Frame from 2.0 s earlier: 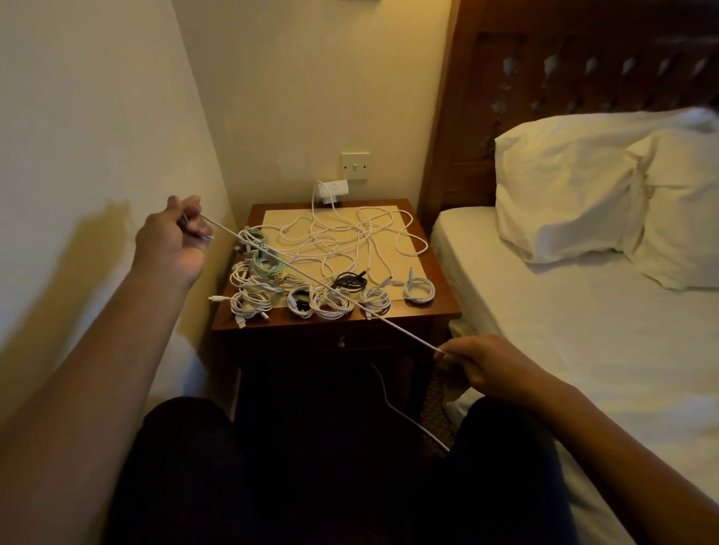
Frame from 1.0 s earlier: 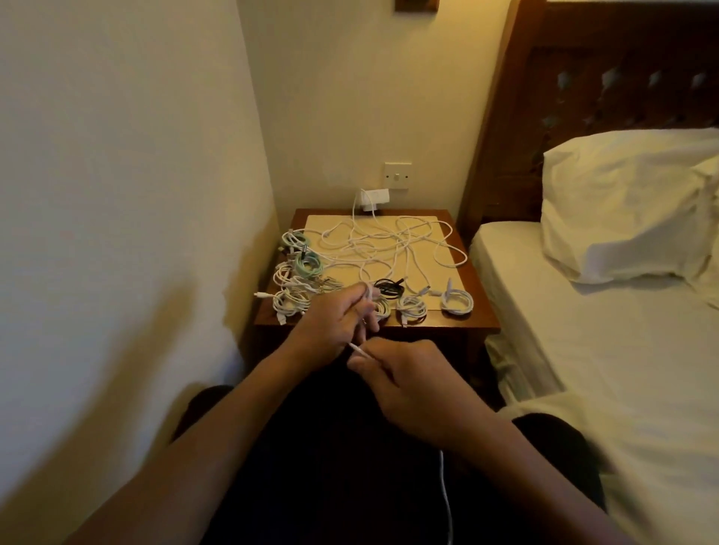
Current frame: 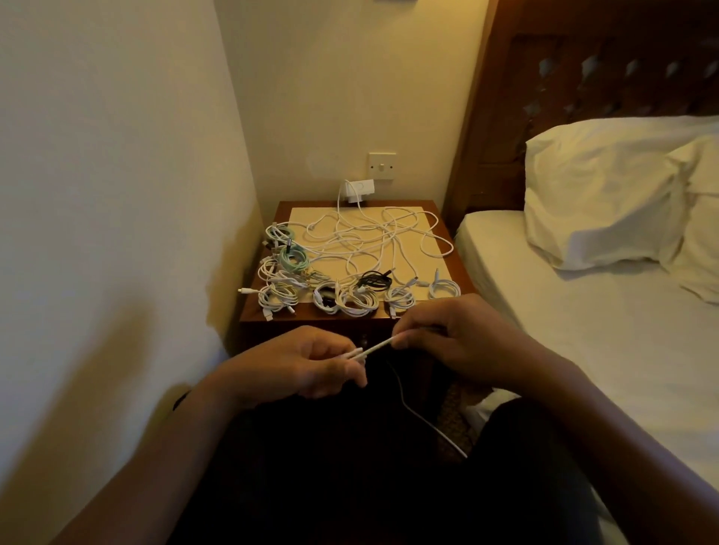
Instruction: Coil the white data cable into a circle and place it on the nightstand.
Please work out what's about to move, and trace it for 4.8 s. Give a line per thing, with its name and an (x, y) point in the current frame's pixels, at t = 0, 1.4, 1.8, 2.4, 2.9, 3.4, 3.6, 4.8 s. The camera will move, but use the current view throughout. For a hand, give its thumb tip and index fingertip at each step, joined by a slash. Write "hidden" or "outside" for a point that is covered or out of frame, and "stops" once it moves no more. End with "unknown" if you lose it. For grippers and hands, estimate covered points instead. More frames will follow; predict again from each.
short white data cable: (362, 354) (366, 349) (370, 352) (363, 353) (380, 354) (378, 363) (374, 362) (381, 369)
left hand: (357, 355)/(360, 378) (348, 332)/(362, 324) (359, 338)/(363, 321) (342, 344)/(356, 343) (358, 350)/(377, 347) (350, 348)/(374, 359) (351, 351)/(369, 349) (364, 376)/(361, 359)
right hand: (400, 337)/(387, 340) (389, 348)/(373, 345) (365, 367)/(360, 363) (387, 367)/(387, 353) (388, 373)/(382, 361) (392, 380)/(387, 359) (393, 376)/(389, 359) (395, 369)/(390, 357)

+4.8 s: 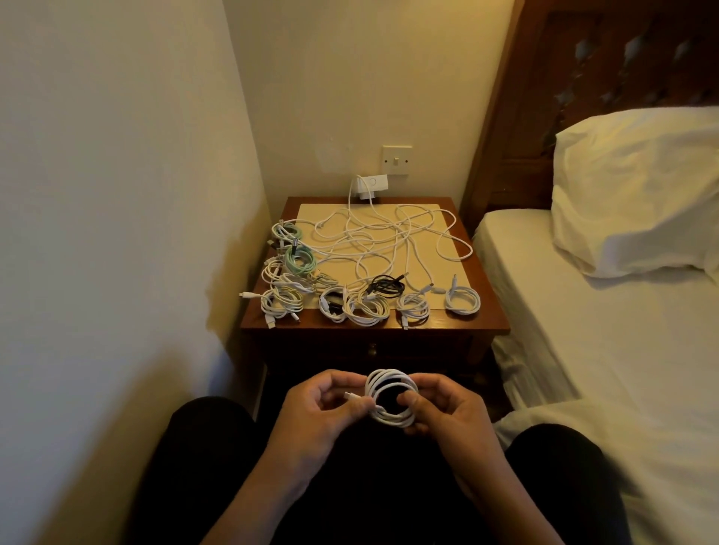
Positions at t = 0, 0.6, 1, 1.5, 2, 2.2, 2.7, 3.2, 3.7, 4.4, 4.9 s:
short white data cable: (391, 397) (325, 284) (327, 287) stops
long white data cable: (381, 234) (381, 234) (381, 234) (371, 232) (380, 190) (399, 142) outside (569, 132) (508, 270) (507, 315) (492, 260)
left hand: (371, 402)/(368, 381) (328, 268)/(321, 262) (324, 275)/(319, 270) (325, 276)/(326, 273) (331, 277)/(329, 266) (338, 261)/(333, 246) (434, 43)/(406, 29) (515, 84)/(510, 99) outside (353, 305)/(367, 320) (442, 280)/(448, 286)
right hand: (406, 393)/(401, 380) (389, 301)/(380, 293) (362, 258)/(354, 256) (325, 254)/(327, 244) (370, 158)/(371, 162) (404, 97)/(403, 100) outside outside (626, 211)/(620, 209) (610, 199)/(594, 214) (564, 233)/(557, 243)

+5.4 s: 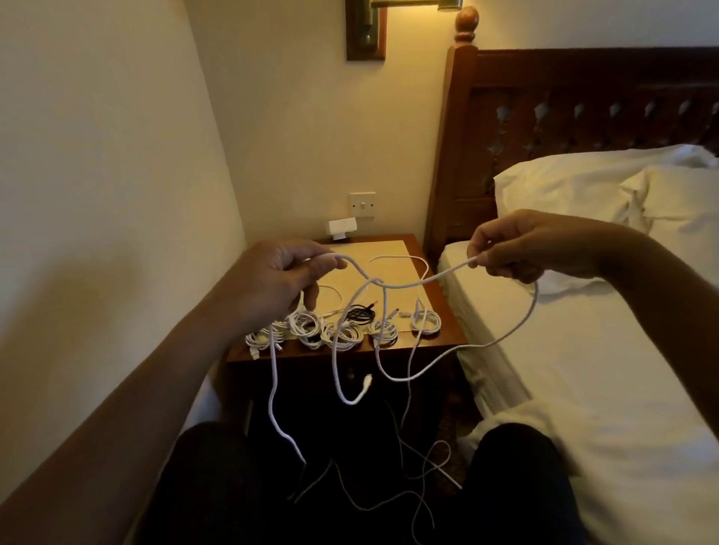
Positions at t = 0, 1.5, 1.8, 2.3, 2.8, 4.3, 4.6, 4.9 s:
long white data cable: (384, 287) (420, 408) (396, 410) (393, 336) (385, 330) (356, 357) (341, 347) (369, 382)
left hand: (330, 255)/(347, 261) (332, 409)/(339, 429) (383, 373)/(393, 334) (319, 336)/(326, 344) (305, 365)/(313, 381) (271, 359)/(286, 378) (187, 350)/(208, 364) (336, 385)/(355, 396)
right hand: (478, 261)/(474, 273) (432, 357)/(426, 357) (411, 355)/(397, 359) (478, 337)/(463, 335) (464, 299)/(451, 320) (427, 356)/(424, 367) (492, 364)/(483, 367) (368, 415)/(353, 373)

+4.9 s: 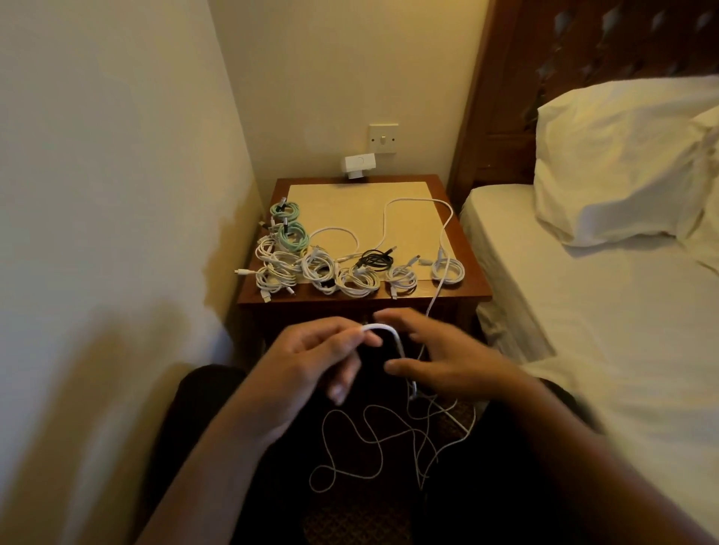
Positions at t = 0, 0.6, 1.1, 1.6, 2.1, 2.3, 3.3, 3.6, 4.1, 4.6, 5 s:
long white data cable: (391, 333) (355, 354) (322, 357) (310, 290) (276, 350) (225, 301) (354, 326) (334, 310) (343, 332) (355, 290) (283, 308)
left hand: (355, 335)/(376, 347) (353, 350)/(380, 359) (344, 306)/(359, 296) (301, 243)/(329, 235) (259, 330)/(263, 366) (196, 274)/(216, 284) (356, 321)/(376, 327) (316, 281)/(362, 293) (330, 292)/(376, 327) (355, 252)/(386, 278) (278, 273)/(284, 311)
right hand: (387, 365)/(371, 322) (373, 304)/(373, 326) (309, 413)/(319, 433) (318, 389)/(314, 410) (435, 270)/(449, 305) (472, 283)/(481, 315) (324, 371)/(333, 392) (380, 316)/(375, 335) (383, 278)/(378, 289) (324, 352)/(336, 366) (450, 267)/(443, 282)

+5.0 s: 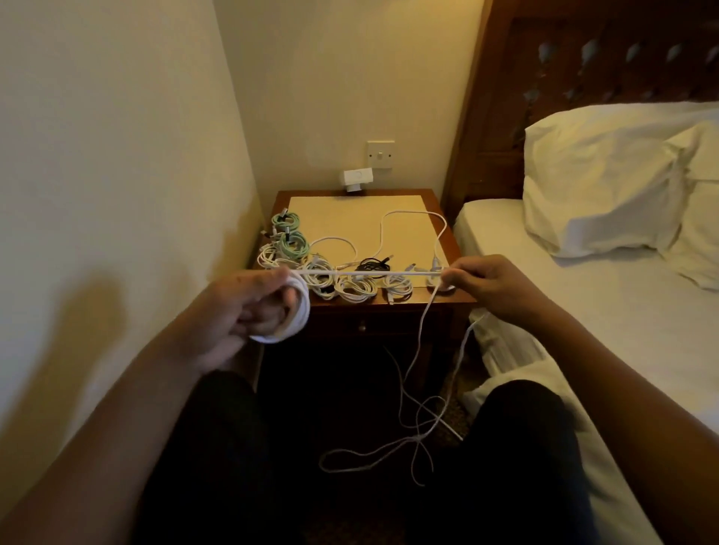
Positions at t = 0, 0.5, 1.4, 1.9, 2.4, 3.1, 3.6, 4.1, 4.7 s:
long white data cable: (289, 306) (260, 281) (344, 338) (357, 278) (240, 268) (368, 291) (350, 371) (360, 300) (313, 335)
left hand: (287, 270)/(291, 307) (256, 245)/(262, 272) (340, 301)/(369, 339) (354, 248)/(381, 264) (230, 227)/(248, 265) (361, 245)/(370, 283) (354, 327)/(378, 364) (337, 264)/(382, 283) (317, 299)/(330, 340)
right hand: (443, 271)/(437, 286) (506, 340)/(510, 353) (367, 290)/(369, 306) (316, 367)/(320, 384) (479, 267)/(485, 293) (387, 326)/(384, 286) (346, 352)/(355, 369) (327, 411)/(319, 412) (429, 316)/(424, 332)

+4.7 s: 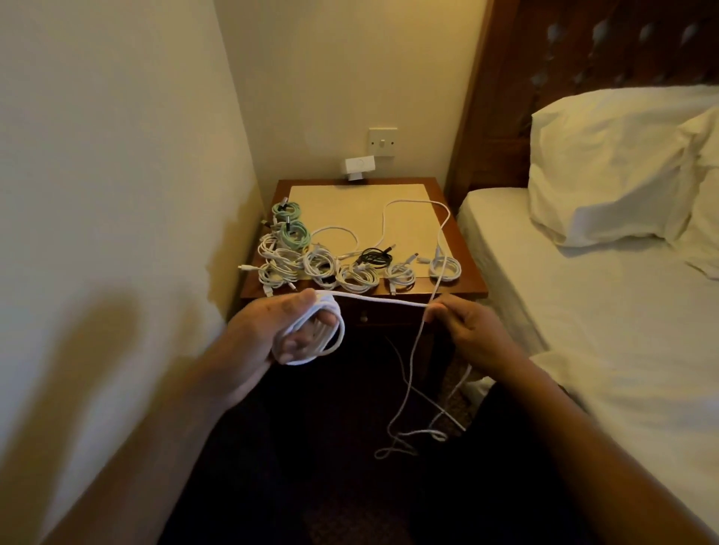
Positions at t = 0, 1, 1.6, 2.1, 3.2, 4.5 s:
long white data cable: (313, 326) (327, 249) (366, 307) (358, 326) (362, 245) (368, 315)
left hand: (317, 290)/(331, 331) (312, 219)/(342, 231) (349, 279)/(389, 310) (360, 283)/(381, 330) (358, 201)/(383, 230) (381, 303)/(376, 328)
right hand: (432, 307)/(427, 323) (369, 378)/(363, 378) (393, 304)/(383, 322) (384, 287)/(386, 294) (365, 339)/(356, 347) (393, 307)/(395, 316)

